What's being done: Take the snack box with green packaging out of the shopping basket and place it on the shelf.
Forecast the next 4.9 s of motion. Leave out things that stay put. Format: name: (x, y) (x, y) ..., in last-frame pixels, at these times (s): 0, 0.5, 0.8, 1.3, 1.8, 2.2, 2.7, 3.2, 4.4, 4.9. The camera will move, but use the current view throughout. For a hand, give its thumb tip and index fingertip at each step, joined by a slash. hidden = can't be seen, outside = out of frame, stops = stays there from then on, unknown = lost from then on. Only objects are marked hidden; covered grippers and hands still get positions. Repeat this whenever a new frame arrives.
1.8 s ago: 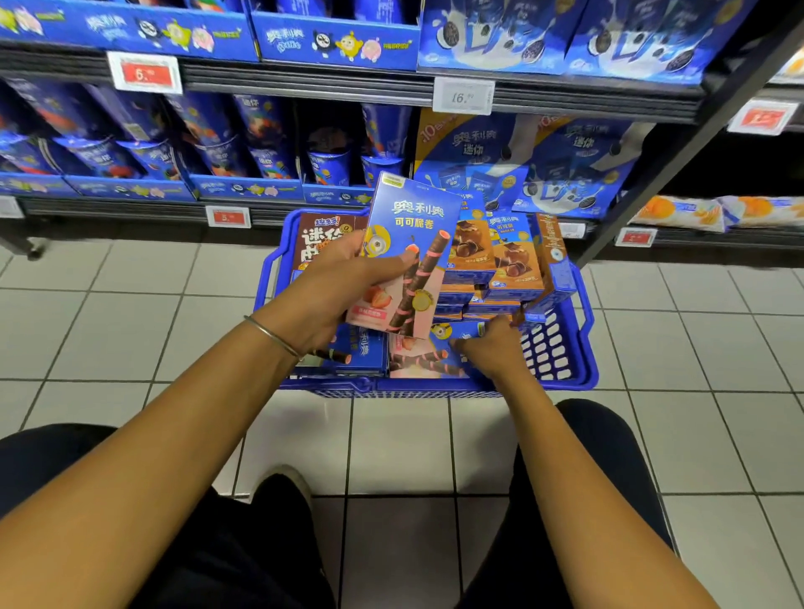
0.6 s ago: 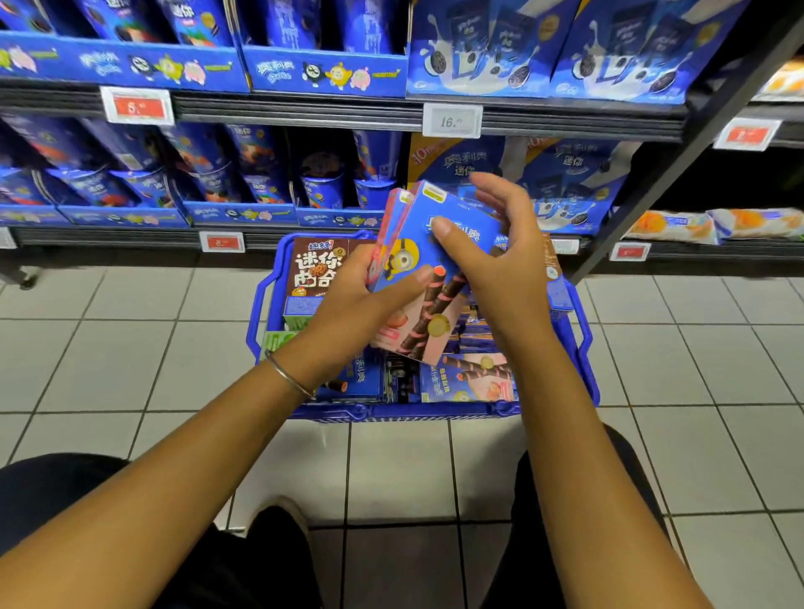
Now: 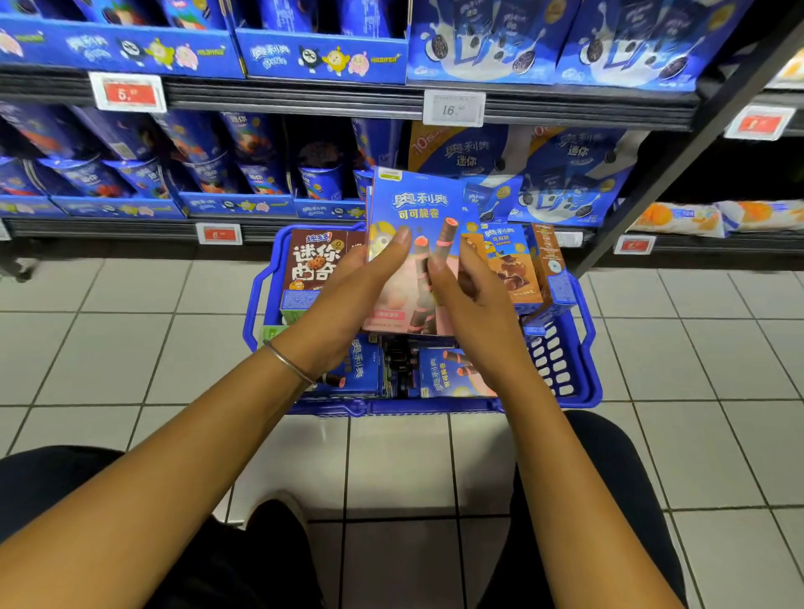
blue and pink strawberry wafer roll box: (374, 239) (399, 325) (400, 327) (381, 309) (375, 311) (351, 234) (332, 220) (338, 230) (312, 211) (336, 210)
blue and pink strawberry wafer roll box: (415, 254) (399, 244) (401, 247) (380, 228) (369, 231) (363, 220) (343, 213) (348, 223) (320, 205) (342, 210)
blue and pink strawberry wafer roll box: (455, 373) (457, 373) (456, 373) (469, 323) (461, 217) (420, 219) (392, 215) (397, 223) (360, 190) (373, 195)
blue and pink strawberry wafer roll box: hidden hidden hidden (454, 365) (454, 365) (454, 365) (452, 359) (442, 360) (442, 235) (449, 228)
left hand: (406, 229)/(420, 245) (389, 218)/(405, 257) (389, 219)/(403, 259) (365, 204)/(387, 230) (343, 190)/(395, 241) (407, 218)/(395, 241) (397, 246)/(398, 234) (398, 248)/(380, 233) (377, 230)/(378, 221) (380, 215)/(383, 225)
right hand: (435, 251)/(427, 255) (483, 352)/(497, 337) (474, 366)/(497, 356) (498, 293)/(505, 288) (487, 250)/(483, 244) (445, 266)/(431, 250) (466, 364)/(480, 370) (476, 377)/(483, 351) (486, 263)/(472, 238) (475, 208)/(477, 213)

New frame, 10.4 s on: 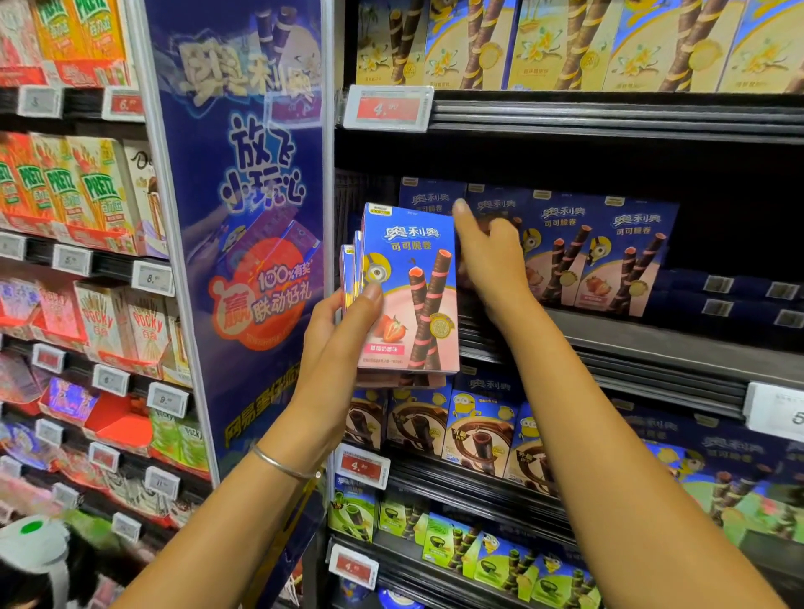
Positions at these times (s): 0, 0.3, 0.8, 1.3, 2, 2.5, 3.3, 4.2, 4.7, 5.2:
blue and pink strawberry wafer roll box: (348, 276) (342, 267) (363, 266) (353, 255) (359, 257) (356, 259) (364, 252) (435, 246) (437, 240) (443, 248)
blue and pink strawberry wafer roll box: (358, 264) (353, 258) (385, 273) (405, 292) (408, 297) (407, 299) (413, 291) (528, 246) (572, 254) (558, 251)
blue and pink strawberry wafer roll box: (408, 289) (407, 277) (449, 270) (516, 250) (488, 243) stops
left hand: (376, 294)/(374, 297) (377, 284)/(369, 289) (385, 283)/(396, 284) (372, 270)/(365, 272) (378, 276)/(385, 277) (376, 279)/(381, 277) (380, 272)/(388, 273) (422, 239)/(411, 231) (417, 229)/(405, 222) (423, 239)/(412, 231)
right hand: (459, 202)/(460, 239) (423, 263)/(430, 280) (468, 272)/(463, 279) (527, 250)/(543, 258) (507, 262)/(524, 262) (512, 264)/(523, 263) (501, 233)/(535, 244) (548, 237)/(557, 237) (597, 252)/(617, 258) (582, 259)/(595, 262)

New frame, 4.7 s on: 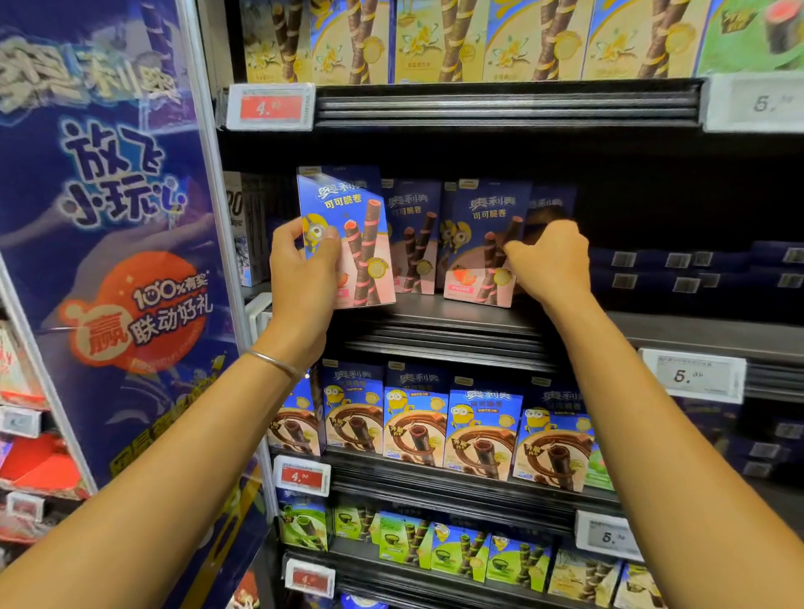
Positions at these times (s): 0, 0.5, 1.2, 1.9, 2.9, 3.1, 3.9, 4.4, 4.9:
blue and pink strawberry wafer roll box: (348, 239) (354, 246) (449, 218) (548, 245) stops
left hand: (325, 230)/(314, 223) (330, 239)/(321, 232) (428, 214)/(422, 209) (420, 227)/(339, 187) (401, 257)/(297, 215) (398, 255)/(297, 219) (396, 255)/(301, 216) (383, 236)/(308, 218) (384, 236)/(323, 224)
right hand: (504, 239)/(525, 242) (494, 246)/(506, 248) (469, 224)/(483, 222) (572, 257)/(584, 260) (543, 252)/(555, 259) (528, 256)/(546, 261) (519, 261)/(535, 263) (527, 251)/(543, 248) (524, 249)/(536, 247)

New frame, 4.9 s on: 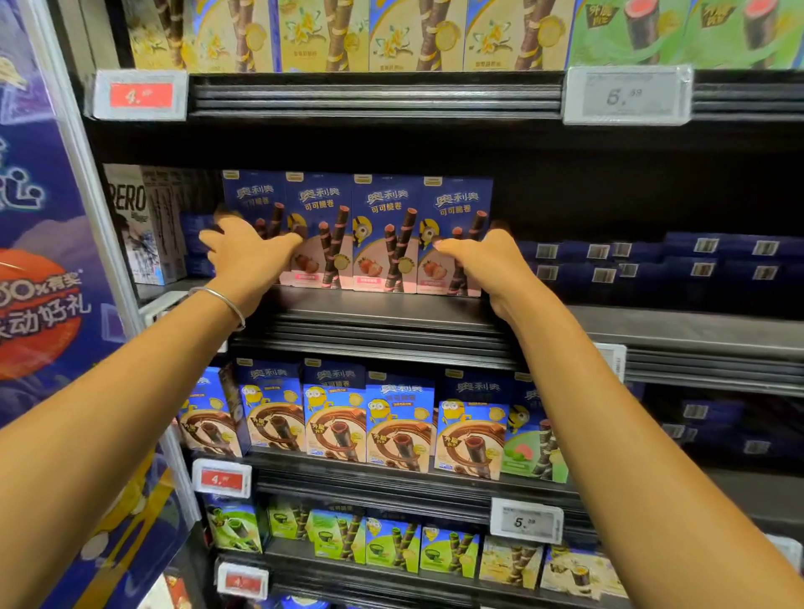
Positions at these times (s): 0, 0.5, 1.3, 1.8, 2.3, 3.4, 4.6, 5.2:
left hand: (299, 231)/(237, 219) (300, 221)/(243, 203) outside outside outside outside outside outside
right hand: (435, 242)/(451, 240) (469, 229)/(499, 224) outside outside outside outside outside outside

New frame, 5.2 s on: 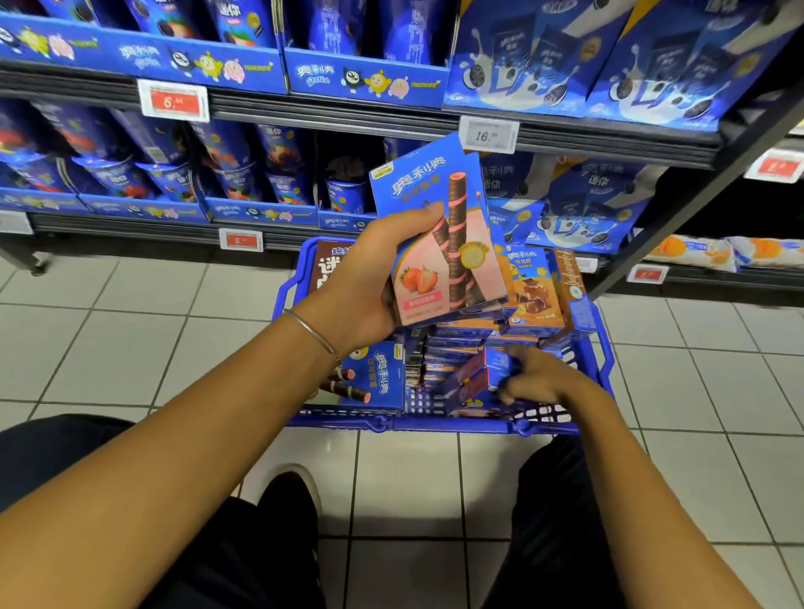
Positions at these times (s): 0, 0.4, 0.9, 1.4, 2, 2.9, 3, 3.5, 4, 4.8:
pair of strawberry wafer roll boxes: (437, 232) (396, 199) (396, 214) (389, 190) hidden hidden hidden hidden hidden hidden
blue and pink strawberry wafer roll box: (475, 374) (495, 288) (461, 191) (446, 150) hidden hidden hidden hidden hidden hidden
blue and pink strawberry wafer roll box: (484, 394) (513, 317) (512, 240) (450, 247) hidden hidden hidden hidden hidden hidden
left hand: (440, 215)/(464, 227) (409, 182)/(424, 186) (408, 189)/(406, 213) (399, 153)/(421, 212) unknown
right hand: (506, 402)/(494, 374) (557, 303)/(550, 287) (548, 168)/(516, 173) (466, 184)/(452, 187) unknown

